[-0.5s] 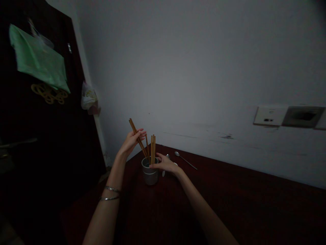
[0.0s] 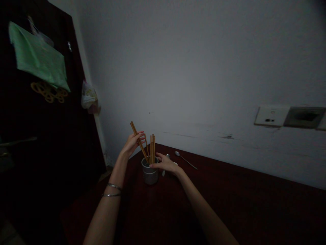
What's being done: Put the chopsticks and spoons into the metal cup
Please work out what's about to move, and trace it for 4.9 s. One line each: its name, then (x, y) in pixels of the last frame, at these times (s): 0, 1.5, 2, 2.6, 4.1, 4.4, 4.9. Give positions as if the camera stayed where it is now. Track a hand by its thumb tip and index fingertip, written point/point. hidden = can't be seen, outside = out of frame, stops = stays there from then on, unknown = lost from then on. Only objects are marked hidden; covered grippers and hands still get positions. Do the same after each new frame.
wooden chopstick: (140, 143) (150, 143) (156, 159) (116, 176) (134, 170) stops
wooden chopstick: (141, 143) (153, 143) (159, 159) (175, 195) (173, 199) stops
left hand: (143, 134)/(144, 132) (155, 128)/(160, 123) (157, 141)/(159, 137) (130, 161)/(128, 160) (145, 155)/(146, 154) (142, 156)/(144, 151) (149, 152)/(148, 146)
right hand: (150, 166)/(152, 153) (154, 153)/(152, 152) (158, 166)/(159, 164) (184, 198)/(181, 202) (187, 202)/(179, 199) (187, 203)/(179, 197) (189, 203)/(180, 197)

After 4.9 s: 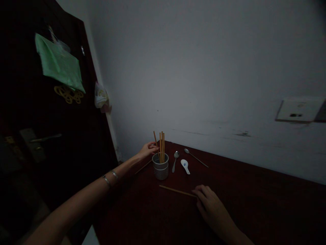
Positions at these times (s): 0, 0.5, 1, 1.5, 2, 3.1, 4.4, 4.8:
wooden chopstick: (156, 146) (155, 144) (144, 128) (171, 158) (228, 188) (218, 187) stops
wooden chopstick: hidden hidden hidden hidden hidden (161, 147) hidden (146, 164)
left hand: (158, 149)/(158, 143) (158, 144)/(158, 146) (142, 121)/(143, 124) (169, 143)/(169, 146) (154, 143)/(152, 137) (163, 146)/(163, 147) unknown
right hand: (200, 200)/(191, 192) (200, 200)/(191, 193) (198, 190)/(190, 183) (171, 161)/(168, 158) (225, 185)/(222, 186) (216, 180)/(213, 180) (184, 153)/(181, 152) (166, 145)/(169, 141)

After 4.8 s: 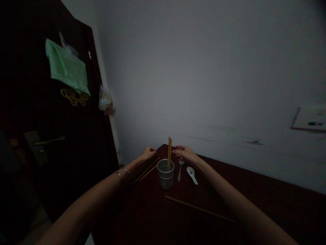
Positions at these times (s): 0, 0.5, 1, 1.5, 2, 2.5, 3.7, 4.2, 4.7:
white ceramic spoon: (192, 174) (192, 174) (192, 174) (192, 174) (192, 174) (192, 174) (193, 173) (184, 223) (172, 229)
wooden chopstick: (169, 154) (169, 153) (170, 136) (166, 133) (169, 152) (173, 149) stops
wooden chopstick: (170, 154) (170, 154) (173, 137) (222, 146) (234, 175) (230, 174) stops
left hand: (156, 153)/(157, 154) (170, 145)/(170, 140) (175, 126)/(174, 125) (170, 133)/(172, 134) (173, 154)/(173, 155) (175, 153)/(176, 153) unknown
right hand: (172, 151)/(174, 147) (168, 152)/(168, 154) (172, 130)/(170, 130) (215, 145)/(214, 147) (223, 169)/(221, 171) (218, 165)/(217, 166) (196, 178)/(194, 174) (200, 242)/(187, 219) outside/(173, 226)

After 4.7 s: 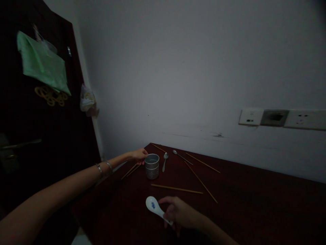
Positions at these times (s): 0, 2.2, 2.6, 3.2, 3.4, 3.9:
metal cup: (152, 167) (157, 153) stops
wooden chopstick: (200, 181) (195, 186) stops
wooden chopstick: (135, 169) (138, 186) (142, 194) stops
left hand: (150, 158)/(148, 161) (140, 180)/(137, 180) (153, 169)/(150, 171) (168, 163)/(165, 164) (169, 165)/(166, 163) unknown
right hand: (165, 218)/(158, 205) (197, 188)/(194, 184) (204, 184)/(200, 184) (211, 190)/(205, 188) stops

